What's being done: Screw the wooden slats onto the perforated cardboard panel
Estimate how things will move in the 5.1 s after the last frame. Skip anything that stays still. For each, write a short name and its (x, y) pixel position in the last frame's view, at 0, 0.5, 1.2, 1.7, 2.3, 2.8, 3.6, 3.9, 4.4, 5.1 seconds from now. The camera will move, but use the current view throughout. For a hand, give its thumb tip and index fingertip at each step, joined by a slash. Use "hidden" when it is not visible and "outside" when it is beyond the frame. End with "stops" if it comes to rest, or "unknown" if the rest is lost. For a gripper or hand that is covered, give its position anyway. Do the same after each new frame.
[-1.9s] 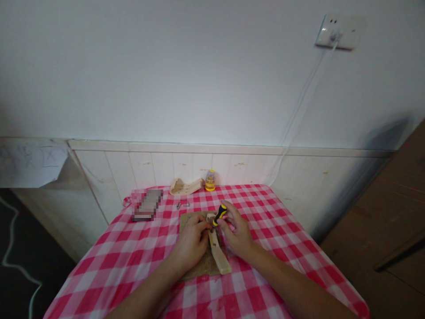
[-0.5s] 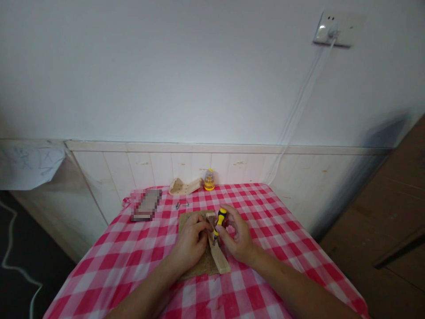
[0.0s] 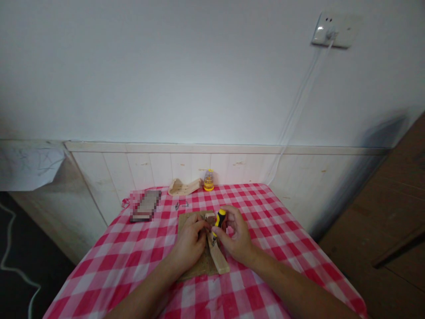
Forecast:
yellow and black screwdriver: (219, 222) (222, 220) (219, 216) (218, 215) (216, 214) (222, 221) (220, 226) (219, 228) (219, 226) (224, 217)
left hand: (203, 229)/(212, 232) (203, 229)/(212, 229) (202, 229)/(211, 230) (202, 229)/(212, 229) (201, 230)/(210, 231) (203, 235)/(210, 237) (203, 240)/(214, 246) (203, 240)/(214, 246) (204, 237)/(210, 244) (203, 233)/(210, 228)
right hand: (215, 226)/(220, 209) (216, 222)/(223, 207) (218, 220)/(218, 202) (218, 218)/(216, 202) (213, 217)/(215, 203) (217, 226)/(221, 207) (217, 229)/(217, 212) (219, 231)/(216, 214) (214, 229)/(215, 213) (219, 219)/(222, 203)

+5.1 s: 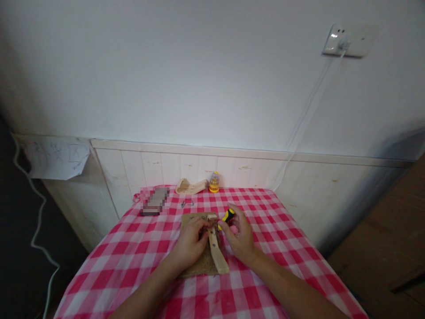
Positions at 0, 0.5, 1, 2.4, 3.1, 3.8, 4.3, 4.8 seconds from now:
yellow and black screwdriver: (227, 218) (222, 217) (220, 218) (221, 226) (223, 225) (223, 216) (219, 217) (226, 221)
right hand: (222, 219)/(226, 204) (219, 220)/(221, 204) (217, 221)/(219, 206) (221, 229)/(219, 212) (217, 228)/(222, 215) (220, 220)/(223, 203) (220, 220)/(219, 203) (222, 223)/(225, 207)

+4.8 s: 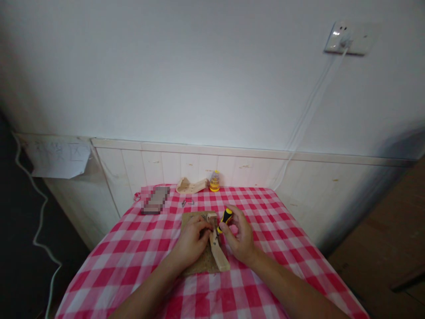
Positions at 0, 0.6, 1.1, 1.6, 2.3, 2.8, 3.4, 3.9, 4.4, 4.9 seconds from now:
left hand: (208, 229)/(215, 231) (212, 233)/(214, 232) (212, 233)/(214, 233) (211, 233)/(214, 233) (209, 229)/(215, 227) (206, 230)/(214, 229) (205, 230)/(214, 231) (206, 229)/(214, 230) (208, 233)/(214, 237) (207, 234)/(214, 241)
right hand: (222, 222)/(225, 206) (223, 225)/(223, 208) (224, 222)/(224, 206) (221, 228)/(220, 213) (218, 225)/(223, 214) (221, 217)/(225, 205) (220, 220)/(219, 203) (219, 219)/(224, 206) (220, 223)/(223, 209) (221, 228)/(220, 212)

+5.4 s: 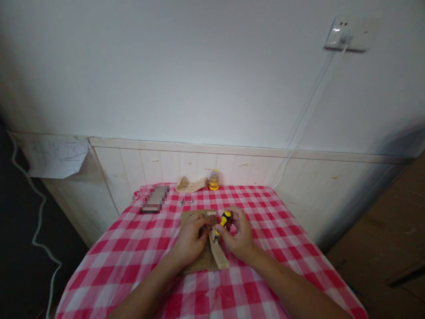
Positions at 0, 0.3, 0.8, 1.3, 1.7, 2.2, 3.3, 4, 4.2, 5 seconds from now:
yellow and black screwdriver: (224, 221) (226, 219) (222, 214) (221, 214) (224, 215) (223, 220) (226, 214) (220, 213) (219, 213) (225, 218)
right hand: (218, 223)/(224, 210) (221, 220)/(227, 207) (220, 216)/(223, 202) (219, 216)/(220, 201) (221, 218)/(225, 205) (219, 223)/(222, 208) (222, 215)/(226, 201) (218, 215)/(219, 199) (219, 216)/(218, 200) (220, 222)/(225, 207)

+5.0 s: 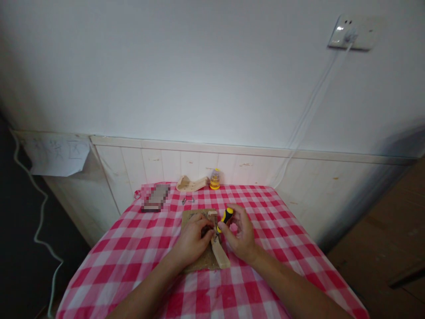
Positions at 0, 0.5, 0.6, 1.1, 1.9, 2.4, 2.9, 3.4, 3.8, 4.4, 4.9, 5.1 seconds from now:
right hand: (221, 221)/(226, 206) (222, 220)/(223, 202) (222, 220)/(224, 201) (222, 220)/(224, 203) (216, 224)/(223, 211) (221, 214)/(227, 201) (220, 217)/(220, 200) (218, 217)/(221, 202) (222, 220)/(226, 206) (222, 223)/(224, 208) stops

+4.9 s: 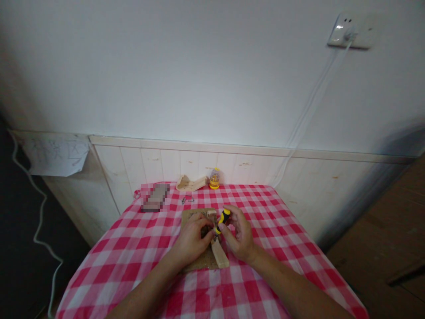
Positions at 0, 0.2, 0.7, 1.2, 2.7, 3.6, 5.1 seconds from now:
yellow and black screwdriver: (223, 220) (222, 221) (224, 221) (227, 212) (224, 220) (227, 218) (228, 214)
right hand: (222, 223)/(223, 208) (222, 223)/(222, 207) (220, 223)/(224, 212) (223, 215)/(228, 203) (220, 222)/(225, 208) (221, 218)/(227, 207) (223, 215)/(229, 201)

